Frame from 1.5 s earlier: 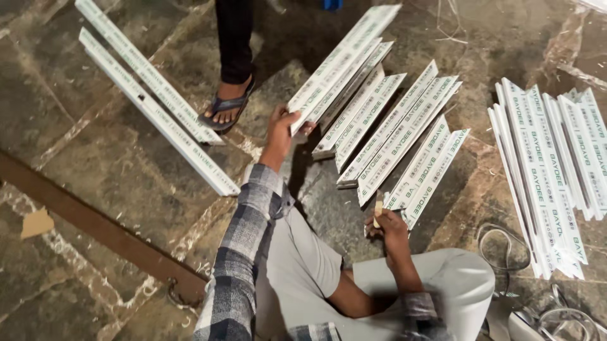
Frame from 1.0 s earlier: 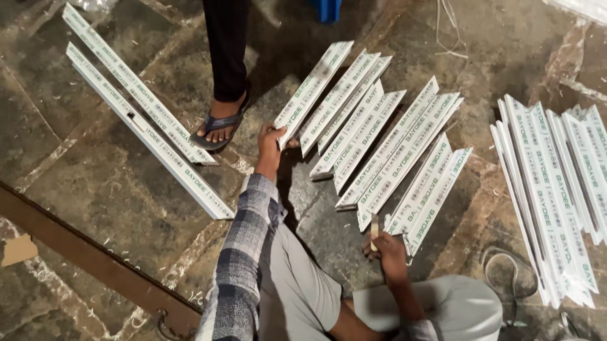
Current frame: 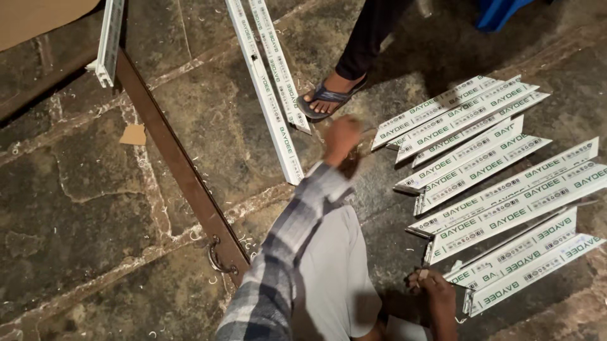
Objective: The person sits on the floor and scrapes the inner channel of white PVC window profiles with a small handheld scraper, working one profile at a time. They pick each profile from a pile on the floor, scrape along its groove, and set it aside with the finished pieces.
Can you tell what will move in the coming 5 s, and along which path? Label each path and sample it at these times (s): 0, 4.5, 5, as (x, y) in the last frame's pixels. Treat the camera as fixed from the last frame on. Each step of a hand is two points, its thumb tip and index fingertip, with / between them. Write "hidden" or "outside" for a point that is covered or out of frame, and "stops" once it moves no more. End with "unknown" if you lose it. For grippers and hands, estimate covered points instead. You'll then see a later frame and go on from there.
right hand: (423, 269)/(415, 268) outside/(409, 325) (406, 329)/(403, 314)

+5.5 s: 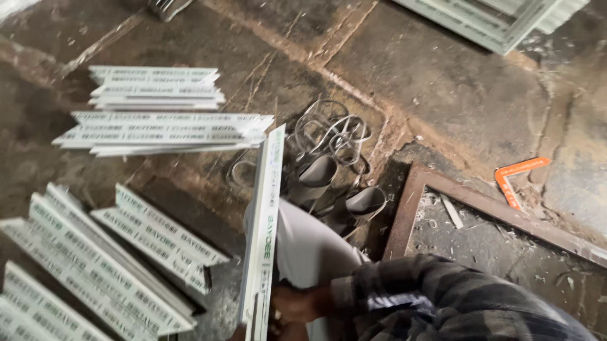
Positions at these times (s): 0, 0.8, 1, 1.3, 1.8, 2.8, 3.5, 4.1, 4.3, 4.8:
long white PVC profile with slot: (262, 254) (254, 321) (256, 308) (259, 304) (258, 306) (252, 320) (253, 320) (254, 317) stops
small scraper with cream handle: hidden (288, 321) (290, 303) (278, 282) (282, 286) outside outside outside outside outside
left hand: (272, 339)/(250, 307) outside/(235, 329) (274, 333)/(237, 312) outside/(238, 314) outside/(239, 316) outside outside outside outside outside
right hand: (258, 301)/(255, 313) (283, 318)/(288, 329) (284, 301)/(290, 312) (283, 289)/(282, 292) (286, 287)/(290, 294) outside outside outside outside outside

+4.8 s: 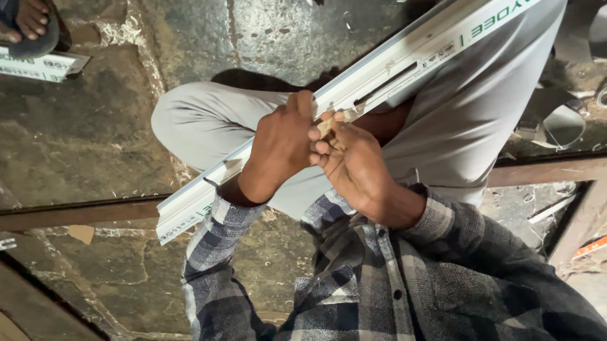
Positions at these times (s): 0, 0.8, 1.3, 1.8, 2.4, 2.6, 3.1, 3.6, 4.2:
long white PVC profile with slot: (381, 81) (383, 83) (384, 103) (379, 104) (377, 100) (371, 101) (367, 101) stops
small scraper with cream handle: (332, 122) (332, 121) (437, 106) (429, 109) (424, 102) (420, 101) (405, 100) (397, 102) (384, 109)
left hand: (319, 140)/(305, 110) (322, 136)/(306, 111) (321, 150)/(317, 104) (321, 146)/(312, 110) (325, 142)/(316, 96) (325, 146)/(311, 88) (329, 142)/(305, 93) stops
right hand: (340, 116)/(323, 120) (341, 120)/(325, 118) (436, 116)/(416, 107) (436, 132)/(439, 100) (422, 111)/(411, 101) (423, 98)/(421, 94) (400, 96)/(399, 97) (394, 96)/(392, 93) (383, 106)/(382, 102)

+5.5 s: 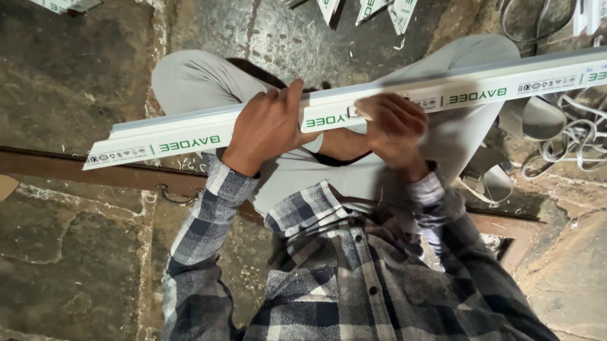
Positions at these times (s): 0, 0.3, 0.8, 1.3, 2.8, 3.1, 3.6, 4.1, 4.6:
long white PVC profile with slot: (351, 106) (360, 107) (358, 106) (360, 99) (386, 93) (382, 94) (379, 92) (360, 103) (369, 96)
small scraper with cream handle: (362, 113) (429, 109) (397, 111) (359, 115) (430, 95) (423, 94) (425, 89) (444, 90) (437, 103)
left hand: (315, 131)/(296, 85) (315, 129)/(295, 99) (316, 131)/(294, 97) (311, 133)/(292, 97) (383, 90)/(383, 85) (377, 80)/(371, 77) (372, 89)/(368, 79) (408, 61)/(406, 63) (362, 123)/(355, 79)
right hand: (363, 110)/(362, 105) (431, 101)/(428, 104) (394, 106)/(394, 106) (367, 120)/(363, 101) (430, 95)/(436, 92) (422, 93)/(422, 89) (427, 89)/(436, 92) (448, 84)/(450, 84) (437, 101)/(444, 97)

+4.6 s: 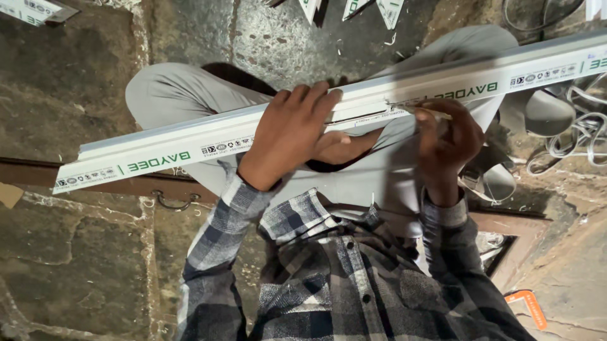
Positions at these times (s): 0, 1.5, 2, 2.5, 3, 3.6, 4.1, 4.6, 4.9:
small scraper with cream handle: (423, 112) (384, 104) (379, 101) (412, 109) (427, 111) (402, 118) (388, 122) (406, 132) (403, 129)
left hand: (344, 136)/(334, 92) (361, 125)/(341, 86) (360, 123)/(341, 91) (372, 136)/(346, 86) (371, 137)/(348, 85) (337, 131)/(317, 86) (330, 133)/(316, 86) stops
right hand: (423, 110)/(430, 105) (390, 106)/(381, 95) (390, 105)/(380, 96) (403, 102)/(403, 105) (444, 110)/(439, 111) (402, 127)/(395, 126) (387, 133)/(379, 134) (412, 134)/(413, 136) (410, 133)/(410, 137)

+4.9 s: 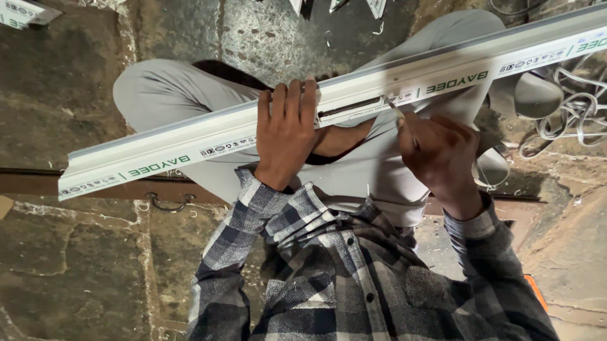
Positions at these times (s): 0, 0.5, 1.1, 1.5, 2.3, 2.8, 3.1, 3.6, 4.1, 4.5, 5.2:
long white PVC profile with slot: (343, 100) (343, 102) (344, 102) (348, 111) (334, 85) (342, 99) stops
small scraper with cream handle: (397, 114) (396, 116) (392, 113) (399, 124) (419, 128) (392, 119) (392, 118) (382, 118) (381, 112) (387, 129) (398, 112)
left hand: (324, 123)/(309, 78) (318, 116)/(309, 79) (317, 115)/(308, 80) (327, 117)/(321, 85) (315, 105)/(297, 70) (323, 124)/(307, 80) stops
right hand: (404, 117)/(405, 121) (401, 118)/(401, 126) (393, 118)/(396, 118) (402, 131)/(402, 136) (417, 150)/(417, 138) (393, 132)/(394, 129) (394, 128)/(397, 125) (392, 134)/(390, 121) (405, 132)/(414, 128) (407, 144)/(405, 129) (404, 119)/(405, 114)

